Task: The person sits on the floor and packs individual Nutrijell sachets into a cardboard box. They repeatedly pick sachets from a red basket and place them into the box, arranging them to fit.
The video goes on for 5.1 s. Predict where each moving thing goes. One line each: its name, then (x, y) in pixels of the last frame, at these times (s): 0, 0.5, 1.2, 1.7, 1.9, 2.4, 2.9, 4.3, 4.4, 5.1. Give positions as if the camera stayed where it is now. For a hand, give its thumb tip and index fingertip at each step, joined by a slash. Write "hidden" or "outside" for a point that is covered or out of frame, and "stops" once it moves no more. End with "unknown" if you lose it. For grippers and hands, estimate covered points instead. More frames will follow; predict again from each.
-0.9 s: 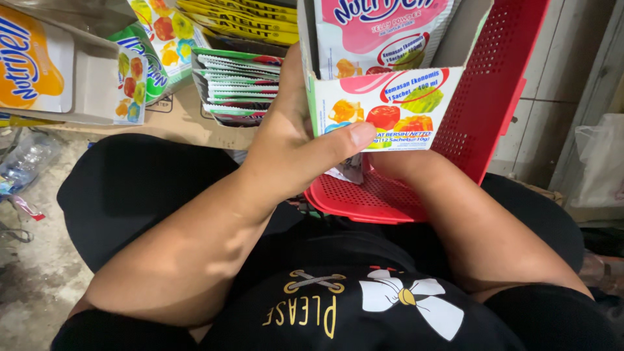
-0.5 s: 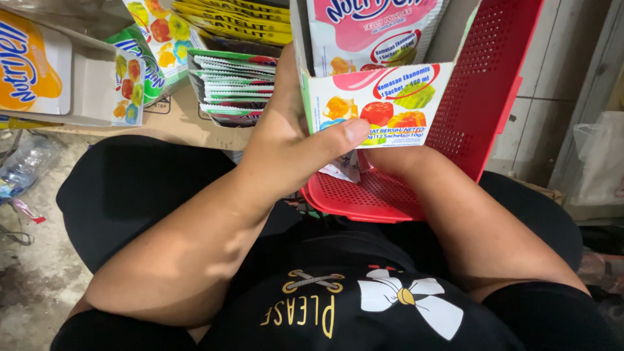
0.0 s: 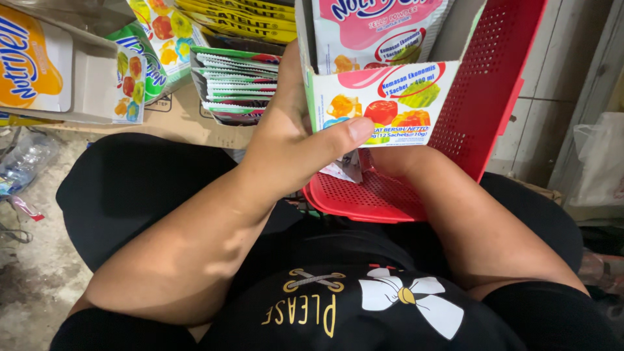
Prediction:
right hand: (334, 127)/(319, 97) (381, 171)/(373, 153) (368, 161)/(355, 137) (352, 110)/(335, 95) (366, 117)/(350, 102) (395, 122)/(402, 96) (385, 117)/(383, 103) (393, 85)/(381, 80) (403, 86)/(394, 80) (448, 73)/(447, 64)

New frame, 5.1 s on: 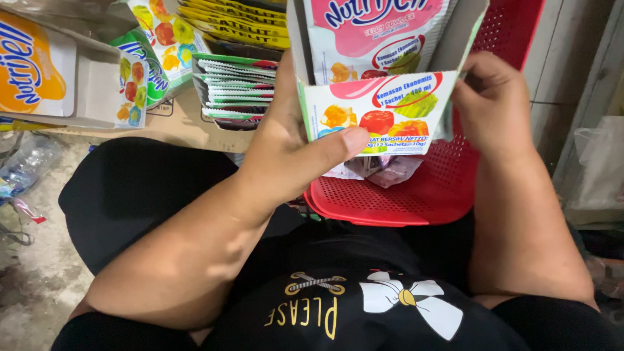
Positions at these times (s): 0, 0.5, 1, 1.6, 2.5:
open Nutrijell cardboard box with pink sachets: (378, 78) (374, 76) (371, 77) (373, 78) (400, 135)
green Nutrijell sachet: (444, 125) (431, 146) (341, 169) stops
left hand: (358, 137)/(320, 42) (356, 135)/(313, 39) (355, 133)/(315, 41) (356, 139)/(313, 45) (374, 190)/(353, 101)
right hand: (445, 77)/(443, 69) (414, 98)/(417, 74) (401, 122)/(407, 95) (368, 131)/(361, 109) (507, 122)/(447, 59)

